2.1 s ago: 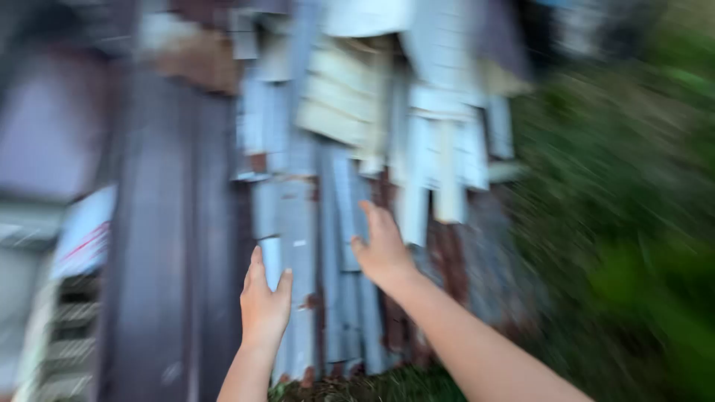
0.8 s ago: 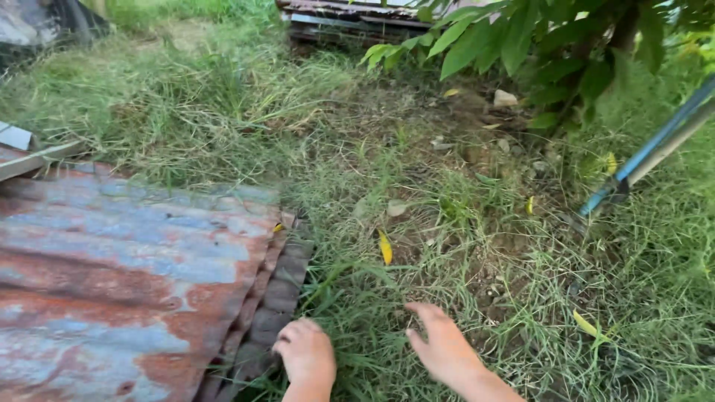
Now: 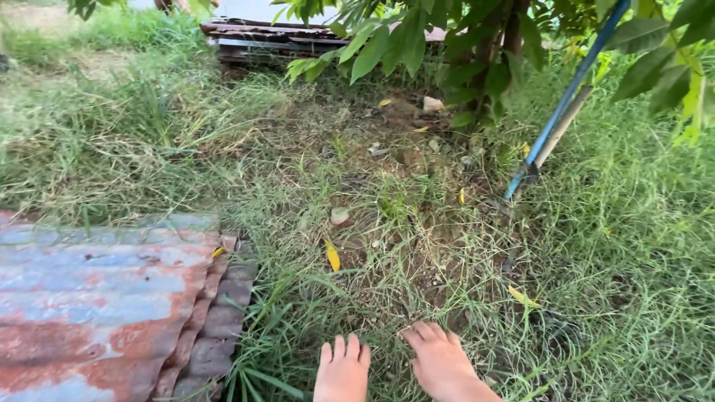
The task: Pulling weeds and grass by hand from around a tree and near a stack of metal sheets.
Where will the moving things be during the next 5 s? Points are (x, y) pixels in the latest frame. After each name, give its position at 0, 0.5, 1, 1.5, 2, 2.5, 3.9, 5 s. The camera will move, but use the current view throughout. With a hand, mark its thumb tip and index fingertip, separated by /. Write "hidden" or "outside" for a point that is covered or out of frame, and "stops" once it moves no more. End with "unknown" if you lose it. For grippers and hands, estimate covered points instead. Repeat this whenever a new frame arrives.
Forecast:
green grass tuft with roots: (397, 201) (397, 201) (397, 201) (397, 201) (397, 201) (414, 194) (423, 171) (403, 120)
left hand: (359, 370)/(358, 341) (358, 344)/(359, 319) (364, 318)/(358, 268) (378, 248)/(359, 229) (423, 219)/(401, 207) (393, 199)/(405, 206) (403, 173)/(398, 187) (409, 156)/(401, 141)
right hand: (416, 361)/(407, 333) (435, 360)/(422, 324) (471, 312)/(454, 277) (487, 257)/(477, 241) (474, 224)/(474, 225) (430, 226)/(431, 201) (423, 182)/(420, 191) (400, 122)/(390, 134)

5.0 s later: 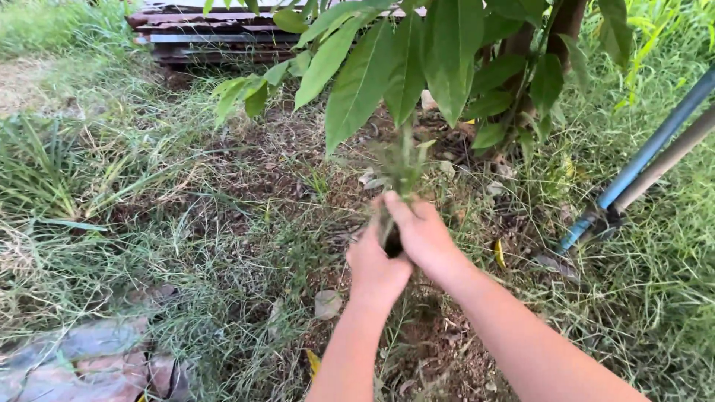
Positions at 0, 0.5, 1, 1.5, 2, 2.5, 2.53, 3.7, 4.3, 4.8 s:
green grass tuft with roots: (399, 190) (339, 209) (232, 186) (329, 186) (381, 186) stops
tangle of long grass runners: hidden hidden hidden hidden hidden (404, 271) (401, 271) (474, 259) (610, 307) (589, 329)
left hand: (411, 248)/(397, 216) (352, 238)/(356, 232) (250, 197)/(252, 199) (347, 223)/(321, 202) (370, 286)/(368, 282) (358, 292)/(358, 288) (358, 292)/(358, 286) (452, 223)/(435, 234) (616, 199)/(599, 225) (507, 245)/(523, 265)
right hand: (394, 195)/(378, 208) (363, 223)/(370, 203) (366, 368)/(385, 381) outside (432, 297)/(444, 269) (415, 293)/(418, 286) (416, 288)/(417, 282) (509, 292)/(499, 292) (614, 366)/(605, 323) (600, 340)/(601, 328)

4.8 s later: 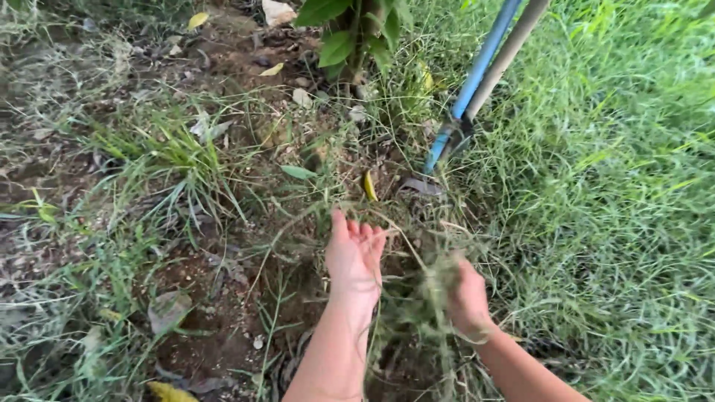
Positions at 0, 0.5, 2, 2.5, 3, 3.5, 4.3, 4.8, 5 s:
tangle of long grass runners: (425, 274) (427, 261) (443, 223) (436, 224) (251, 236) (123, 287) (190, 346) (277, 147) (264, 106)
left hand: (333, 213)/(352, 230) (360, 242)/(375, 264) (423, 201)/(456, 201) (436, 209)/(442, 214) (232, 258)/(223, 248) outside (160, 310)/(203, 333) (131, 320)/(142, 298) (215, 343)/(243, 315)
right hand: (438, 278)/(438, 265) (446, 244)/(438, 243) (478, 183)/(461, 208) (470, 184)/(447, 202) (256, 189)/(233, 213) (233, 310)/(231, 291) (149, 386)/(174, 317) (321, 161)/(311, 145) (336, 65)/(328, 40)

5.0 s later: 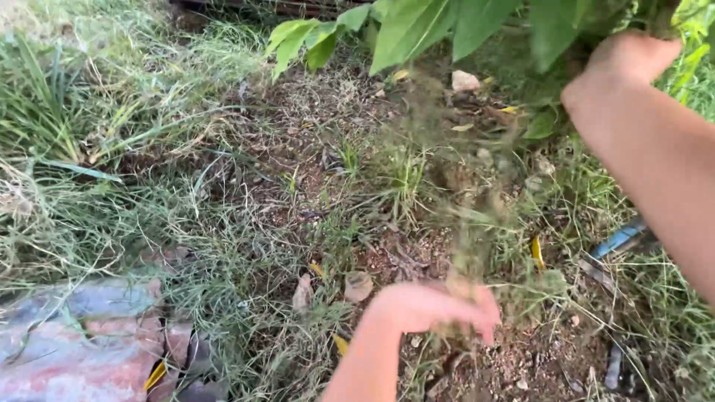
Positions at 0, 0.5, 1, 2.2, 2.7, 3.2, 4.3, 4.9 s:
tangle of long grass runners: (503, 134) (486, 113) (374, 213) (374, 213) (374, 213) (374, 213) hidden hidden
bunch of thin grass with a pale runner: hidden hidden (341, 242) (253, 292) (284, 297) (336, 307) (476, 211) (453, 212)
left hand: (490, 313)/(490, 302) (389, 97)/(393, 89) (378, 272)/(352, 253) (245, 325)/(238, 317) (253, 302)/(234, 295) (306, 322)/(293, 327) (450, 314)/(421, 325) (314, 281)/(314, 280)
right hand: (600, 117)/(602, 93) (499, 113)/(509, 76) (522, 235)/(477, 181) (232, 382)/(251, 313) (274, 308)/(280, 308) (315, 331)/(315, 324) (488, 257)/(500, 227) (479, 223)/(461, 206)

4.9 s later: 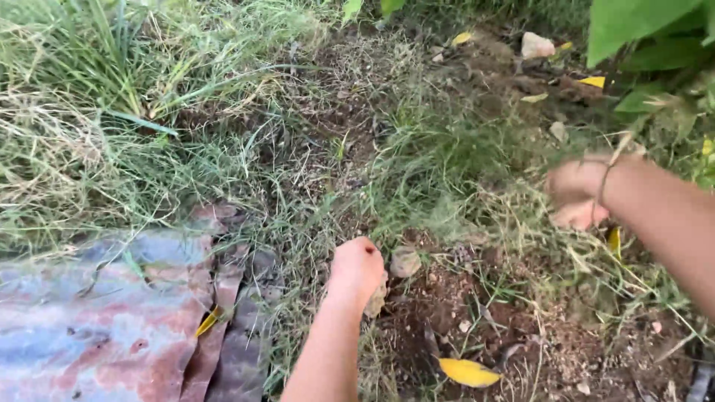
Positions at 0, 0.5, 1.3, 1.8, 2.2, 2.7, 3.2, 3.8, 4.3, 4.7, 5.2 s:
long pale grass stem: hidden hidden hidden (363, 196) (367, 185) (493, 135) hidden hidden hidden hidden hidden
handful of wiry grass: hidden hidden hidden hidden hidden (293, 241) (273, 251) (318, 245) (330, 254) (366, 257) (514, 145)
left hand: (377, 254)/(375, 252) (401, 236)/(367, 206) (451, 246)/(438, 220) (399, 273)/(396, 243) (385, 278)/(382, 253) (359, 267)/(356, 250) (296, 284)/(291, 270) (321, 253)/(316, 253) (334, 249)/(329, 249) (363, 250)/(360, 258) (400, 201)/(389, 195)

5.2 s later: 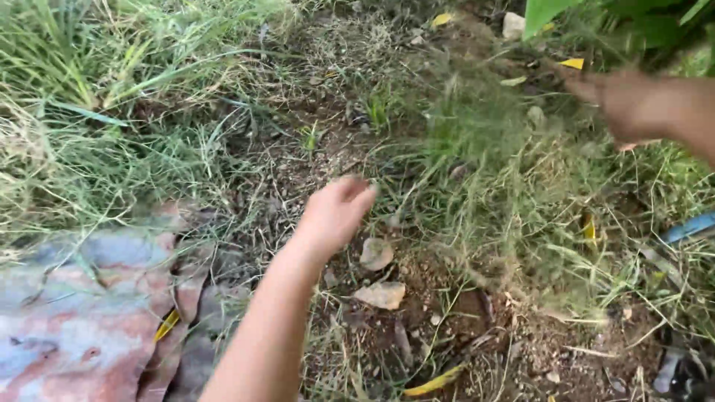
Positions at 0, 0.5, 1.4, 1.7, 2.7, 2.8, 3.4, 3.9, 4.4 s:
handful of grass with a dry stalk: hidden (248, 274) (279, 287) (288, 283) (537, 146) (498, 167) (545, 186) hidden hidden
left hand: (373, 195)/(363, 188) (245, 298)/(247, 293) (269, 269)/(266, 277) (284, 269)/(277, 279) (410, 239)/(395, 221) (425, 241)/(407, 211) (570, 276)/(567, 274) (454, 319)/(419, 313) outside
right hand: (606, 125)/(578, 86) (304, 342)/(271, 289) (290, 331)/(280, 313) (293, 325)/(287, 317) (552, 169)/(554, 115) (535, 205)/(519, 151) (598, 378)/(601, 376) outside outside

